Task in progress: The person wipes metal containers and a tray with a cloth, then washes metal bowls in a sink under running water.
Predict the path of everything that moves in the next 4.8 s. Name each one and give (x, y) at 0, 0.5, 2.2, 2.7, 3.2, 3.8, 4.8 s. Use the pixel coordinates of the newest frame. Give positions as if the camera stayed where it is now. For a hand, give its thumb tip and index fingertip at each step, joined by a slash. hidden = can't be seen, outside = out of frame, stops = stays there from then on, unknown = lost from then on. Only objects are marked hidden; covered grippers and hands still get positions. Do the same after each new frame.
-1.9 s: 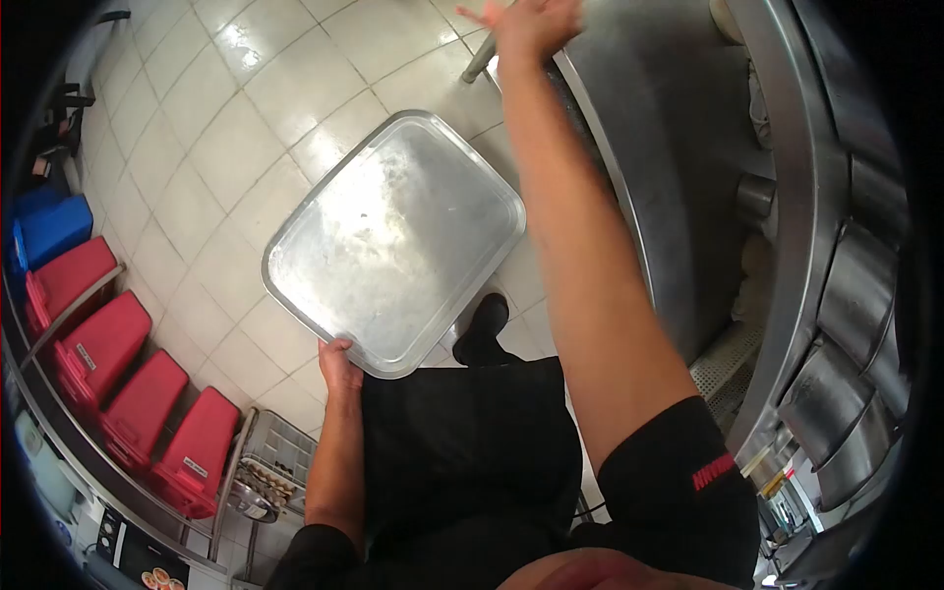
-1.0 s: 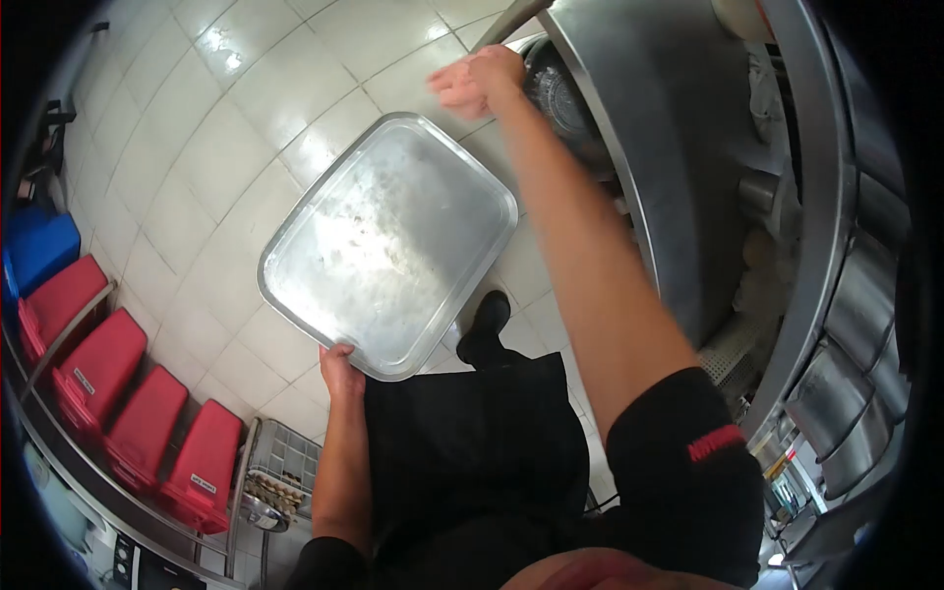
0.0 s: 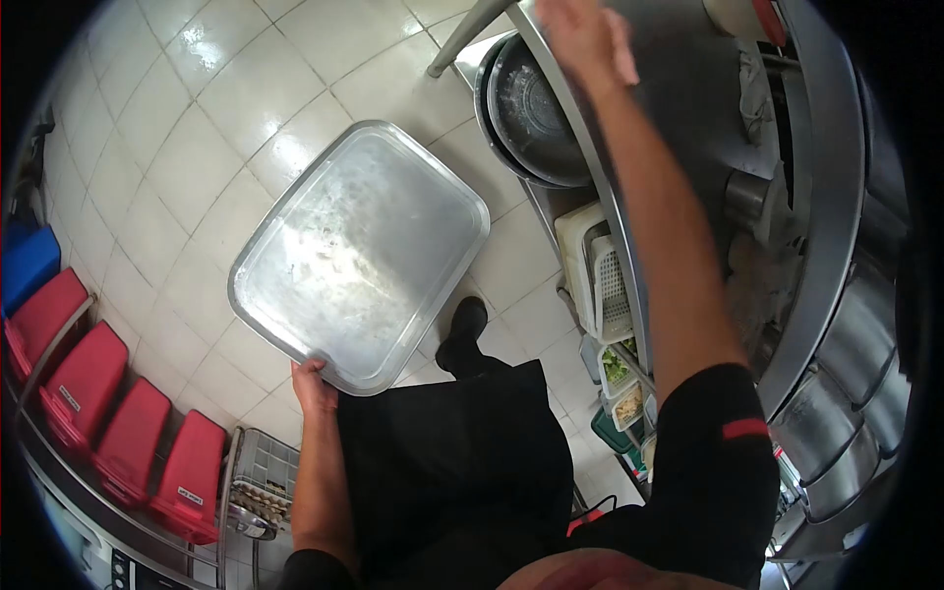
large rectangular metal tray: (360, 255) (364, 257) hidden (367, 254) (370, 266) (343, 293) (520, 506)
pink wiping cloth: (615, 47) (600, 71) hidden (657, 218) (683, 345) (613, 137) (573, 491)
right hand: outside (525, 29)/(528, 7) unknown

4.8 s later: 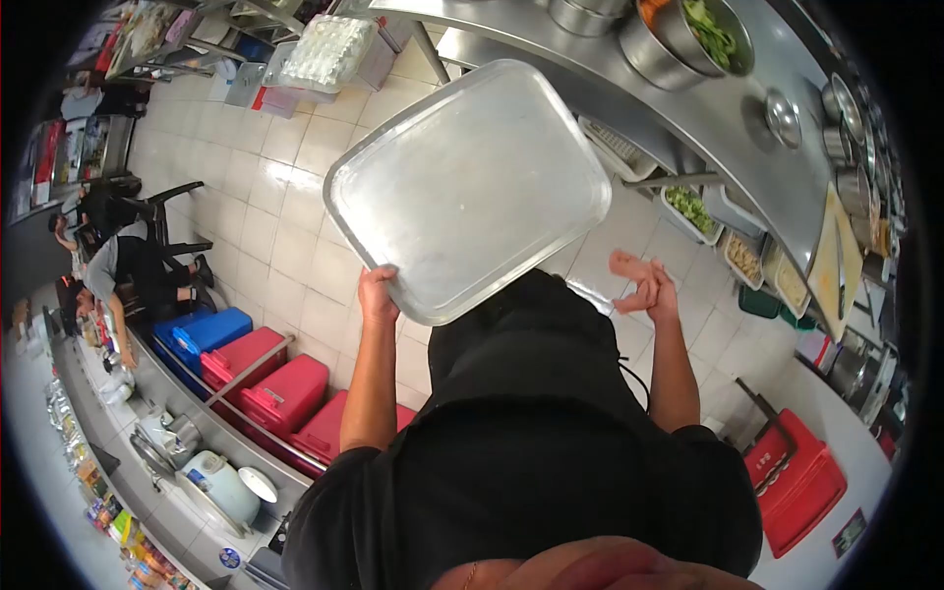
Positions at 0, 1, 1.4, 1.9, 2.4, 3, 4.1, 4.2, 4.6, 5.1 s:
large rectangular metal tray: (466, 189) (713, 288) (718, 309) (722, 345) (742, 361) (725, 335) (717, 377) (719, 384) (717, 379) (735, 386)
pink wiping cloth: (634, 276) (740, 279) (755, 298) (759, 317) (810, 330) (794, 386) (770, 308) (781, 312) (763, 330) (800, 373)
left hand: (391, 269)/(388, 249) (650, 289)/(659, 261) (674, 296)/(685, 268) (692, 331)/(716, 299) (714, 342)/(740, 307) (696, 321)/(725, 279) (711, 357)/(744, 329) (716, 362)/(750, 336) (708, 358)/(743, 333) (765, 357)/(775, 333)
right hand: (654, 267)/(648, 260) (722, 303)/(728, 295) (742, 305)/(748, 297) (765, 300)/(762, 301) (802, 316)/(814, 298) (795, 408)/(804, 392) (772, 294)/(775, 285) (777, 305)/(779, 297) (762, 321)/(763, 316) (790, 373)/(796, 365)

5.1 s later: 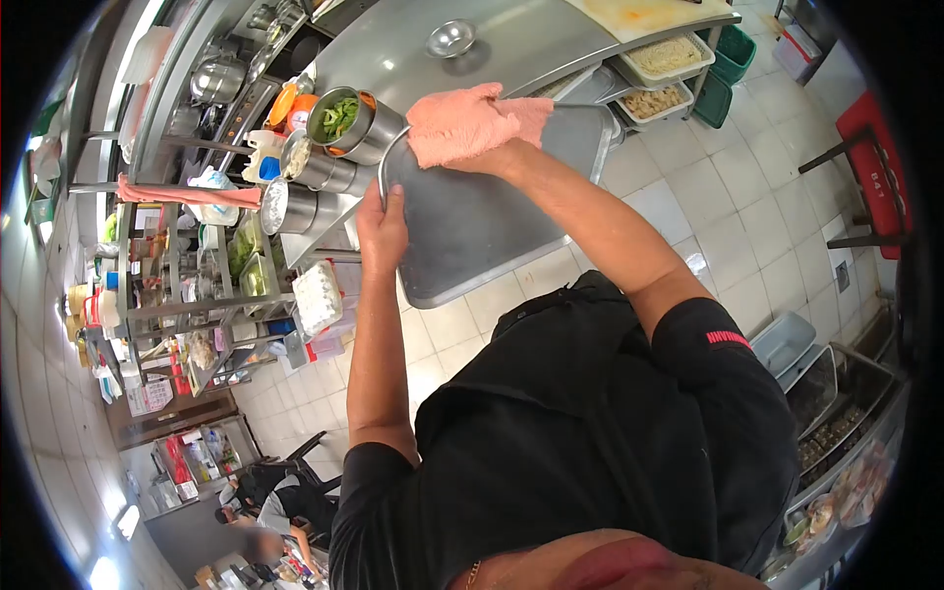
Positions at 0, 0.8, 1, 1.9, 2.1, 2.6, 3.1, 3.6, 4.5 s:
large rectangular metal tray: (487, 202) (484, 222) (467, 224) (478, 202) (465, 196) (479, 197) (505, 203) (489, 193) (501, 210)
pink wiping cloth: (469, 125) (502, 139) (547, 137) (554, 120) (489, 129) (593, 83) (549, 83) (597, 103) (509, 118)
left hand: (401, 189)/(400, 173) (400, 206)/(400, 189) (384, 223)/(384, 206) (400, 220)/(400, 207) (380, 225)/(378, 210) (369, 249)/(364, 234) (417, 222)/(413, 206) (412, 201)/(414, 189) (414, 214)/(419, 208)
right hand: (442, 149)/(447, 138) (496, 154)/(494, 144) (531, 130)/(528, 121) (538, 121)/(521, 113) (485, 146)/(473, 129) (574, 81)/(566, 79) (529, 124)/(526, 121) (565, 104)/(563, 108) (511, 143)/(514, 138)

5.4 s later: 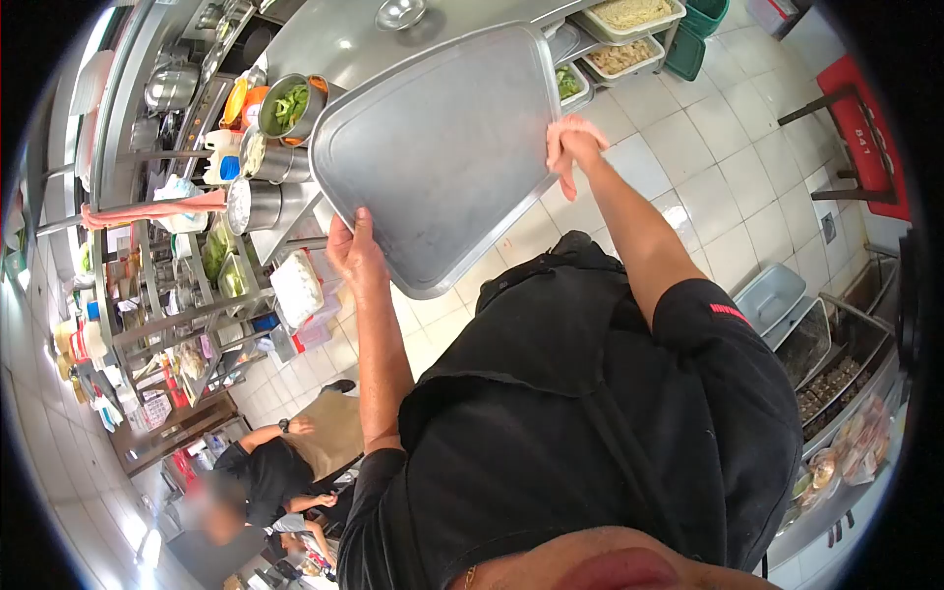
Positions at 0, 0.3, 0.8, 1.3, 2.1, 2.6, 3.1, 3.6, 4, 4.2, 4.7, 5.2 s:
large rectangular metal tray: (440, 155) (435, 161) (425, 152) (410, 161) (409, 152) (411, 147) (410, 155) (406, 150) (408, 141) (399, 127) (403, 108) (434, 90)
pink wiping cloth: (569, 145) (601, 180) (555, 152) (354, 183) (359, 122) (360, 126) (422, 79) (526, 102) (517, 94) (514, 98) (454, 7) (411, 55)
left hand: (360, 208)/(362, 199) (358, 213)/(354, 202) (361, 206)/(360, 199) (359, 212)/(360, 204) (352, 204)/(357, 201) (351, 202)/(356, 197) (353, 207)/(357, 202) (349, 198)/(352, 192) (334, 175)/(338, 168) (316, 172)/(320, 166) (349, 178)/(335, 157) (370, 155)/(380, 158)
right hand: (558, 132)/(558, 138) (584, 185)/(586, 196) (545, 144)/(543, 151) (375, 187)/(362, 176) (372, 126)/(365, 115) (366, 143)/(359, 137) (447, 83)/(438, 74) (521, 75)/(531, 83) (499, 88)/(507, 94) (500, 78)/(504, 91) (463, 14)/(456, 7) (536, 25)/(521, 24)

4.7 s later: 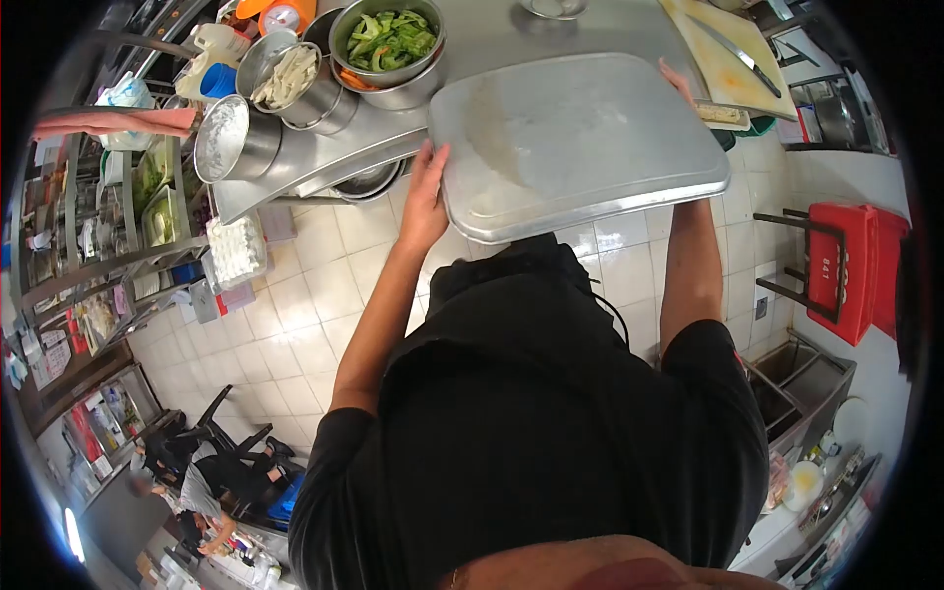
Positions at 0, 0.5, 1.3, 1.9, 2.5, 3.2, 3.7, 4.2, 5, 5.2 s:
large rectangular metal tray: (575, 145) (568, 117) (544, 134) (538, 130) (546, 130) (627, 115) (581, 130) (572, 129) stops
pink wiping cloth: (674, 78) (605, 87) (490, 118) (512, 90) (643, 94) (750, 95) (703, 103) (503, 132) (470, 118) (465, 106)
left hand: (452, 182)/(448, 148) (453, 146)/(450, 149) (449, 155)/(456, 149) (443, 149)/(443, 144) (446, 144)/(450, 143) (435, 95)/(447, 78) (472, 149)/(470, 134) (480, 149)/(482, 146) (455, 154)/(471, 149) (456, 157)/(469, 153)
right hand: (683, 97)/(671, 76) (696, 126)/(679, 109) (474, 154)/(459, 140) (501, 107)/(500, 93) (646, 85)/(651, 82) (777, 105)/(765, 106) (715, 99)/(705, 94) (510, 134)/(502, 125) (463, 137)/(458, 134) (452, 127)/(445, 121)

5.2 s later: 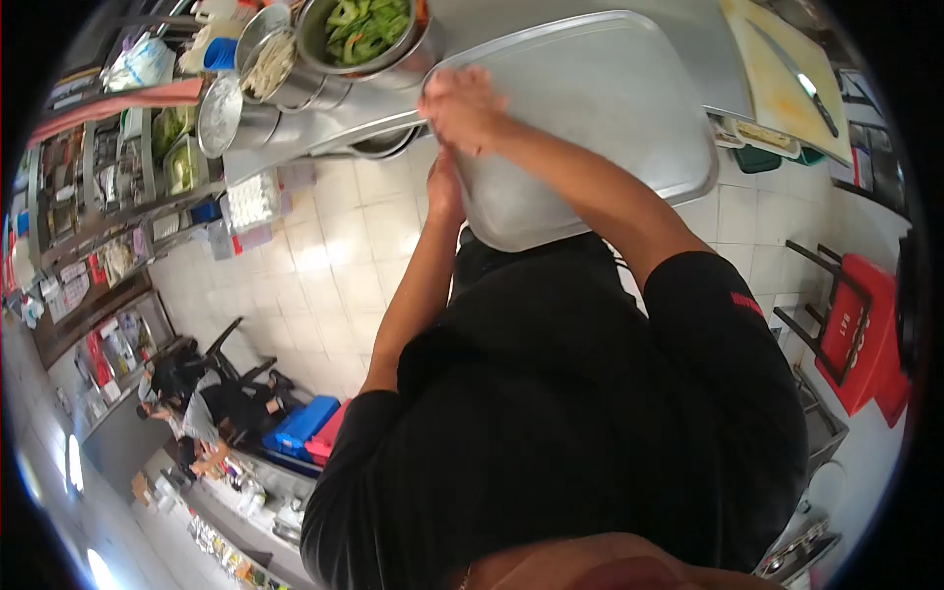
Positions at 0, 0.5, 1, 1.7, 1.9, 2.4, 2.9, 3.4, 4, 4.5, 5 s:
large rectangular metal tray: (575, 128) (558, 143) (401, 210) (317, 310) (328, 307) (354, 290) (364, 287) (365, 287) (341, 264) (321, 211) (324, 165)
pink wiping cloth: (454, 96) (643, 79) (606, 213) (490, 152) (481, 113) (447, 135) (421, 155) (313, 193) (309, 159) (485, 162) (286, 190)
left hand: (442, 149)/(461, 142) (451, 158)/(458, 154) (327, 262)/(331, 253) (315, 367)/(316, 362) (326, 366)/(328, 362) (357, 345)/(361, 344) (368, 340)/(373, 340) (370, 340)/(374, 340) (346, 324)/(350, 323) (328, 252)/(333, 250) (334, 196)/(341, 194)
right hand: (437, 120)/(432, 111) (645, 78)/(632, 56) (620, 199)/(599, 183) (488, 124)/(479, 138) (461, 117)/(469, 115) (313, 175)/(307, 174) (413, 156)/(416, 152) (316, 194)/(307, 188) (312, 161)/(304, 159) (484, 162)/(480, 148) (299, 189)/(281, 183)

